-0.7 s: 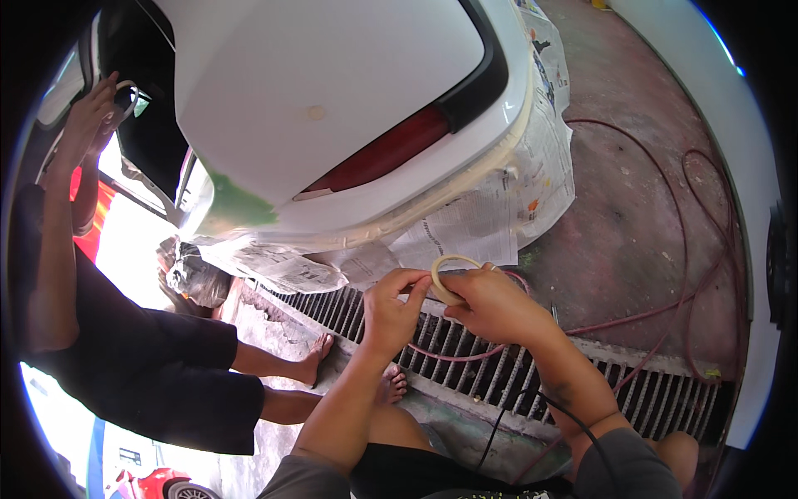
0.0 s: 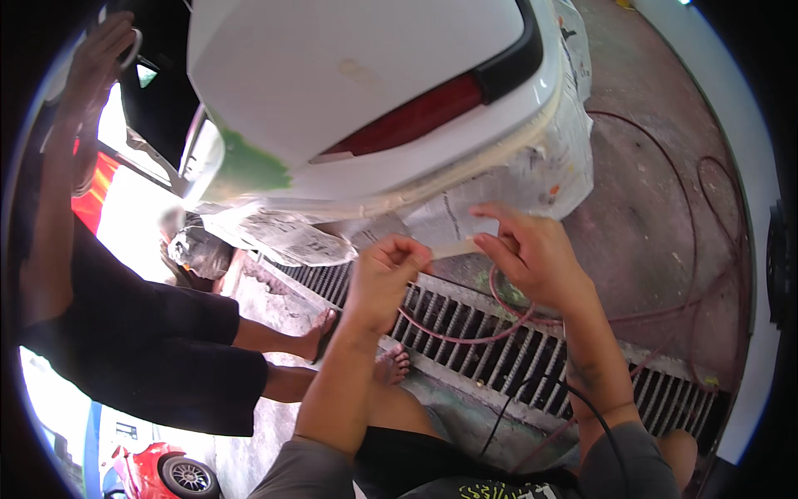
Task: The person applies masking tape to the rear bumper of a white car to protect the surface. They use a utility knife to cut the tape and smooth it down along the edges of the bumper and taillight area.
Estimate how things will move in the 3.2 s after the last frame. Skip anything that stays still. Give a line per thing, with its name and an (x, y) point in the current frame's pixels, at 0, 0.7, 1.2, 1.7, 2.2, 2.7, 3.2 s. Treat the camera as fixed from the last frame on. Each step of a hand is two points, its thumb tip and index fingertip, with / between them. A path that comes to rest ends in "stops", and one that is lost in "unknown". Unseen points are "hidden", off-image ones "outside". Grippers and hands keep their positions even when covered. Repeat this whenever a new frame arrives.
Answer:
roll of beige masking tape: (466, 247) (486, 245) (548, 205) (464, 128) (435, 104) (390, 90) (395, 99)
left hand: (425, 252)/(423, 252) (427, 248)/(422, 248) (389, 231)/(381, 223) (319, 187)/(317, 173) (346, 188)/(335, 172) (335, 171)/(318, 169) (314, 163)/(309, 168)
right hand: (483, 242)/(479, 216) (508, 224)/(495, 207) (449, 244)/(454, 205) (398, 175)/(389, 162) (395, 147)/(380, 146) (367, 141)/(363, 141) (386, 125)/(382, 129)

